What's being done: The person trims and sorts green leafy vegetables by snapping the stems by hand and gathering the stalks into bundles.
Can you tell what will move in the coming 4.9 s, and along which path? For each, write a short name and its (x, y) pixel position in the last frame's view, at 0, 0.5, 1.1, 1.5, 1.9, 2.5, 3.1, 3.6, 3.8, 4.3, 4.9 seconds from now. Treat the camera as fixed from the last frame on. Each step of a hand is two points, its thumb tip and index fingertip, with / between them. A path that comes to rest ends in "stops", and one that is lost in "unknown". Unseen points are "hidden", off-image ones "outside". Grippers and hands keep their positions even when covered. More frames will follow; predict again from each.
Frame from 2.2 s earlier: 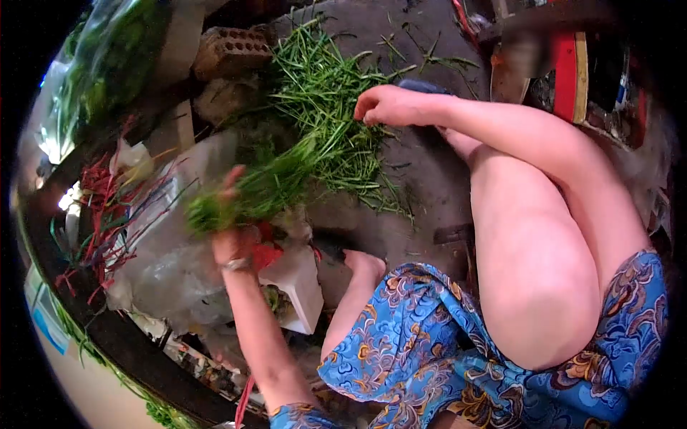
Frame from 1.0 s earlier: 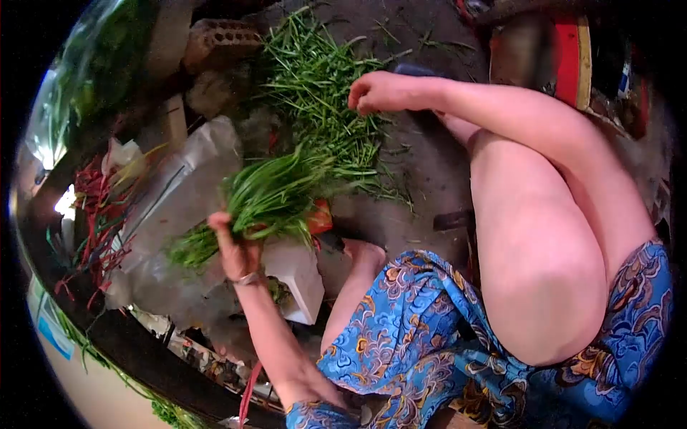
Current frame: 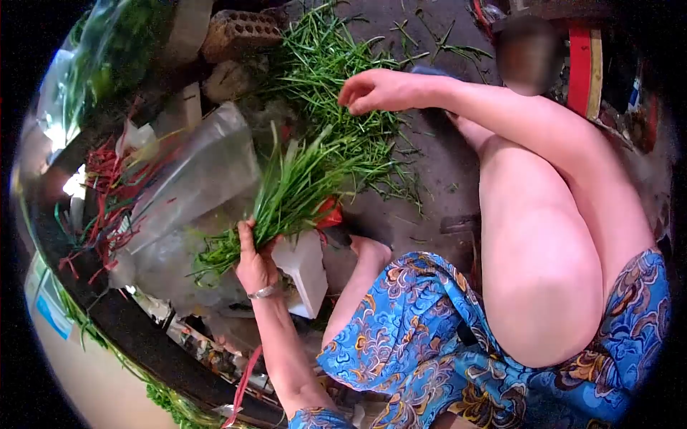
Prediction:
bunch of green garlic chives: (281, 204) (280, 240) (289, 244) (283, 246) (291, 229) (292, 228) (278, 241) (299, 226) (301, 229) (304, 235) (287, 250)
left hand: (235, 224)/(248, 219) (198, 295)/(205, 279) (212, 304)/(221, 286) (224, 305)/(234, 292) (237, 299)/(248, 286) (232, 301)/(240, 287) (227, 323)/(230, 303) (248, 297)/(261, 286) (248, 299)/(259, 287) (245, 295)/(257, 283) (244, 300)/(251, 286)
right hand: (354, 109)/(345, 102) (284, 230)/(283, 221) (351, 215)/(354, 221) (341, 190)/(349, 186) (352, 132)/(348, 128) outside (326, 151)/(322, 135) (338, 173)/(326, 175) (342, 174)/(333, 178) (348, 174)/(344, 175) (328, 76)/(305, 84)

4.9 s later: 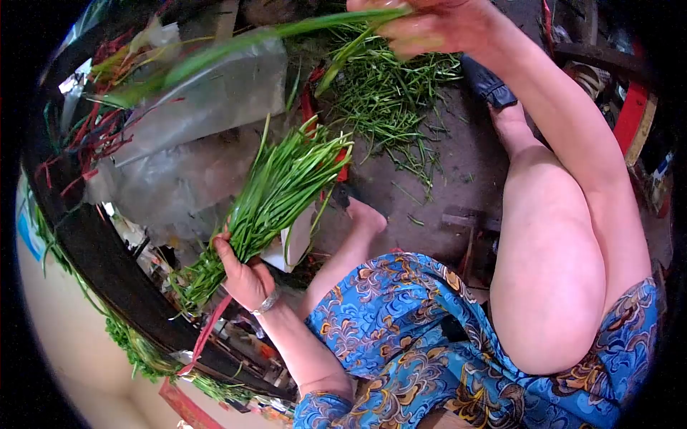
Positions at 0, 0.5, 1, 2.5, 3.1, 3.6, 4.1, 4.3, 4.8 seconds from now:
bunch of green garlic chives: (274, 198) (281, 194) (267, 201) (300, 209) (303, 213) (305, 214) (309, 213) stops
left hand: (214, 243)/(225, 229) (217, 247)/(231, 236) (243, 276)/(246, 263) (256, 274)/(264, 266) (266, 280)/(273, 266) (268, 268)/(282, 258) (269, 265)/(282, 249) (267, 264)/(276, 239) (255, 267)/(264, 248)
right hand: (379, 12)/(348, 15) (355, 134)/(330, 100) (370, 109)/(361, 99) (376, 77)/(380, 92) (345, 153)/(328, 139) (335, 145)/(332, 144) (329, 137)/(328, 133) (332, 126)/(334, 128) (363, 78)/(359, 62)

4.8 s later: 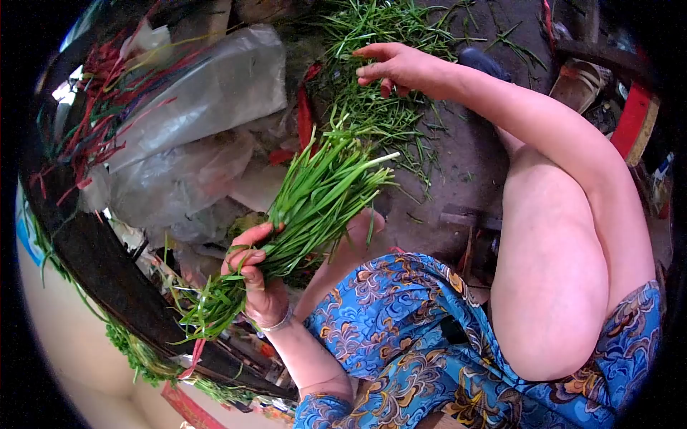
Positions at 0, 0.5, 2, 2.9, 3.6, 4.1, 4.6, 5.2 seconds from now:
bunch of green garlic chives: (306, 214) (314, 213) (299, 203) (284, 198) (269, 197) (273, 196) (281, 197) (272, 188)
left hand: (249, 275)/(259, 254) (235, 276)/(255, 263) (199, 269)/(222, 264) (194, 252)/(207, 241) (196, 255)/(208, 242) (200, 252)/(212, 245) (203, 248)/(219, 244) (201, 252)/(213, 242)
right hand: (357, 74)/(353, 58) (353, 139)/(350, 142) (382, 111)/(384, 103) (351, 162)/(337, 157) (378, 40)/(384, 53) (338, 132)/(323, 103) (331, 132)/(338, 127) (365, 112)/(353, 75)

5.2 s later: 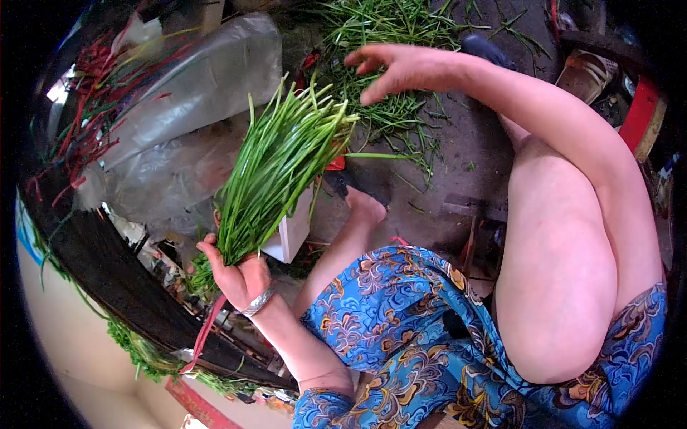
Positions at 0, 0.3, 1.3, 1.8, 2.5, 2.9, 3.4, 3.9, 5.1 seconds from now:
bunch of green garlic chives: (270, 177) (277, 179) (282, 188) (281, 186) (291, 180) (269, 182) (280, 177) (271, 183) (279, 185)
left hand: (199, 244)/(211, 234) (201, 241)/(218, 218) (205, 235)/(233, 223) (197, 237)/(219, 226) (203, 232)/(225, 217) (197, 239)/(216, 225) (194, 241)/(215, 216) (190, 245)/(205, 221) (198, 255)/(213, 229)
right hand: (366, 98)/(353, 60) (338, 116)/(330, 112) (333, 125)/(318, 101) (386, 65)/(385, 58) (345, 103)/(340, 111) (396, 25)/(403, 33) (352, 131)/(329, 127) (368, 111)/(382, 115) (340, 74)/(349, 78)

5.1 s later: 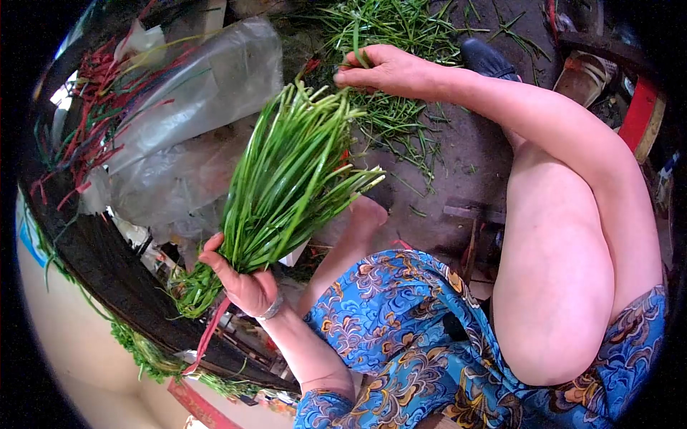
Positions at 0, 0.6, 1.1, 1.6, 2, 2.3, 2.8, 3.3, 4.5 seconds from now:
bunch of green garlic chives: (279, 191) (278, 192) (273, 193) (282, 198) (268, 194) (272, 194) (270, 192) (271, 193) (298, 198)
left hand: (201, 259)/(216, 234) (206, 265)/(221, 237) (212, 269)/(226, 255) (239, 275)/(247, 267) (218, 256)/(234, 251) (220, 255)/(237, 250) (219, 256)/(237, 249) (220, 256)/(237, 250) (251, 278)/(265, 284)
right hand: (338, 82)/(347, 85) (353, 92)/(361, 86) (423, 107)/(406, 92) (338, 92)/(341, 97) (348, 128)/(333, 123) (370, 116)/(319, 110) (343, 116)/(342, 117) (345, 39)/(340, 62) (353, 121)/(334, 106)

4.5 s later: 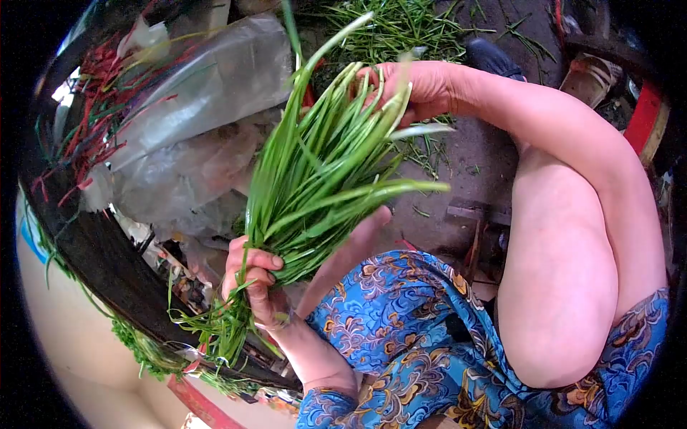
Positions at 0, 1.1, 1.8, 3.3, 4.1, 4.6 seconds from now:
bunch of green garlic chives: (303, 198) (320, 218) (302, 211) (303, 211) (285, 204) (292, 202)
left hand: (254, 279)/(268, 285) (291, 293)/(296, 286) (256, 280)/(273, 276) (269, 262)/(278, 262) (207, 261)/(228, 255) (217, 241)/(237, 234)
right hand: (359, 120)/(339, 105) (357, 127)/(360, 127) (364, 162)/(351, 163) (343, 131)/(355, 135) (375, 110)/(354, 91) (351, 117)/(350, 120)

